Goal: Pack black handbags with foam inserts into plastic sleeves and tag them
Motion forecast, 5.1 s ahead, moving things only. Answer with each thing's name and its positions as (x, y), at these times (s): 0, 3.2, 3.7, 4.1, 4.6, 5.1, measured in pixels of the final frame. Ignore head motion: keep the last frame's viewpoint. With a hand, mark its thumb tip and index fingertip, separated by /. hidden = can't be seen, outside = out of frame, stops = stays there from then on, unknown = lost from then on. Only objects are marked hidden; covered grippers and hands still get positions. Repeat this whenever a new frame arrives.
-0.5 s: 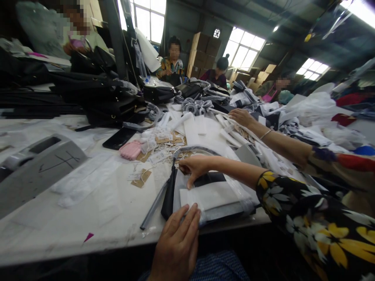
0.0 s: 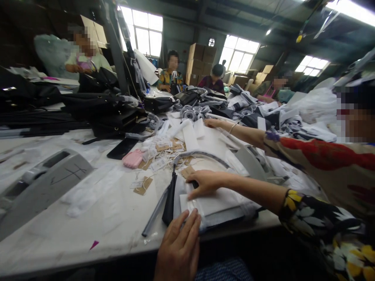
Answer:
black handbag wrapped in white foam: (208, 199) (225, 161) (240, 203) (238, 204) (235, 191) (232, 193)
coiled strap in plastic wrap: hidden (279, 94) (225, 160) (230, 151) (222, 147) (223, 143)
white paper strip: hidden hidden hidden hidden (256, 182) (244, 185)
left hand: (193, 236)/(202, 218) (186, 139)/(197, 147) (245, 142)/(225, 144) (243, 141)/(221, 150) (228, 143)/(211, 148) (228, 151)/(207, 149)
right hand: (188, 195)/(187, 184) (269, 110)/(264, 108) (220, 178)/(219, 170) (216, 170)/(215, 162) (246, 175)/(241, 171) (255, 193)/(252, 197)

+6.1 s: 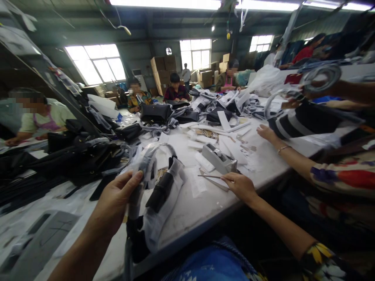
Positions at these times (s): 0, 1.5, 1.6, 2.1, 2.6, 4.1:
black handbag wrapped in white foam: (157, 205) (147, 214) (147, 215) (146, 214) (147, 216) (154, 214)
white paper strip: (212, 176) (136, 173) (135, 173) (141, 182) stops
left hand: (144, 174)/(144, 177) (142, 171)/(113, 159) (144, 171)/(111, 160) (143, 175)/(132, 162) (146, 177)/(140, 172) (146, 189)/(142, 174)
right hand: (223, 178)/(221, 179) (145, 174)/(147, 184) (146, 174)/(151, 184) (154, 182)/(144, 175) (149, 175)/(145, 175) (149, 183)/(143, 179)

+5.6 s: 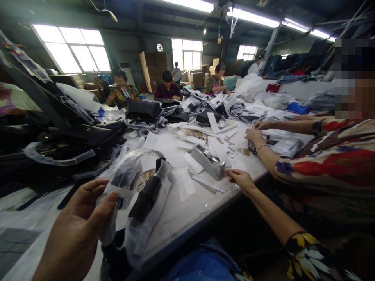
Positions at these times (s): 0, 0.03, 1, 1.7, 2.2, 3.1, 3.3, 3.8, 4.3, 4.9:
black handbag wrapped in white foam: (144, 209) (142, 210) (135, 230) (136, 226) (136, 229) (140, 220) (150, 212) (148, 205) (158, 188) (156, 214)
coiled strap in plastic wrap: (126, 178) (126, 178) (131, 178) (129, 177) (128, 179) (115, 193) (115, 184) (123, 178) (145, 172) (165, 155)
white paper strip: (120, 191) (119, 192) (109, 202) (116, 196) (116, 196) (101, 197) (100, 192) (117, 176) (143, 170) (150, 173)
piece of clear tape: (224, 169) (225, 170) (129, 196) (131, 191) hidden hidden hidden hidden hidden hidden
left hand: (117, 190)/(108, 181) (117, 190)/(108, 181) (129, 192)/(119, 182) (122, 193)/(120, 182) (121, 192)/(118, 183) (126, 230)/(106, 203) (146, 225)/(117, 202) (111, 172)/(114, 171) (131, 155)/(129, 152) (94, 111)/(93, 115)
right hand: (225, 170)/(225, 172) (224, 170)/(225, 171) (131, 201)/(138, 203) (128, 192)/(143, 202) (141, 193)/(149, 162) (131, 183)/(134, 168) (132, 178)/(133, 167) (140, 178)/(140, 179) (167, 172)/(162, 156) (137, 133)/(132, 127)

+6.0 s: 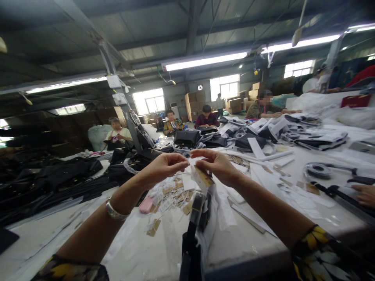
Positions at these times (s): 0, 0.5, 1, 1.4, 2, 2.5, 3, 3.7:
black handbag wrapped in white foam: (197, 228) (197, 228) (197, 228) (197, 228) (197, 228) (197, 228) (194, 235) (191, 235)
brown and white hang tag with string: (203, 176) (189, 181) (197, 187) (197, 187) (249, 234) (231, 242) (223, 241) (204, 234)
left hand: (191, 164)/(189, 168) (183, 145)/(184, 153) (194, 147)/(194, 156) (192, 146)/(192, 155) (198, 192)/(200, 190) (199, 220)/(201, 213) (196, 218)/(197, 203) (184, 225)/(183, 202)
right hand: (195, 162)/(191, 154) (198, 186)/(188, 159) (200, 173)/(193, 164) (194, 188)/(188, 175) (223, 206)/(218, 211) (202, 217)/(205, 233) (200, 216)/(195, 222) (214, 246)/(203, 228)

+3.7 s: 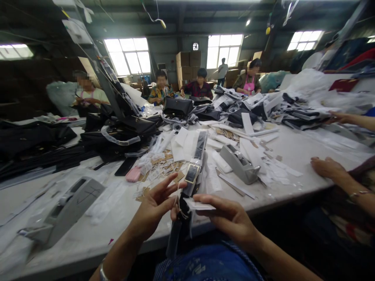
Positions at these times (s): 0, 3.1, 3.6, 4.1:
black handbag wrapped in white foam: (185, 207) (256, 104) hidden hidden
coiled strap in plastic wrap: (200, 148) (224, 112) hidden hidden
brown and white hang tag with string: (199, 205) (239, 119) hidden hidden
left hand: (177, 197)/(175, 174) (233, 130)/(229, 120) unknown
right hand: (209, 216)/(198, 199) (268, 117)/(265, 114) (264, 112)/(265, 111) (224, 158)/(213, 152)

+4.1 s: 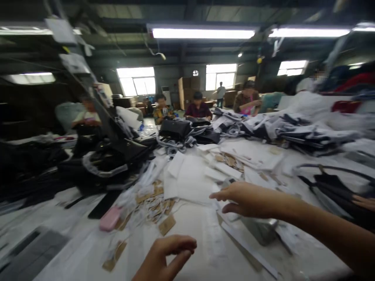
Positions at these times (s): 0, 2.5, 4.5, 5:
black handbag with gold clasp: hidden (157, 102) hidden outside
left hand: (182, 249)/(189, 242) (128, 99)/(128, 96) unknown
right hand: (224, 212)/(209, 202) (167, 107)/(163, 111) unknown

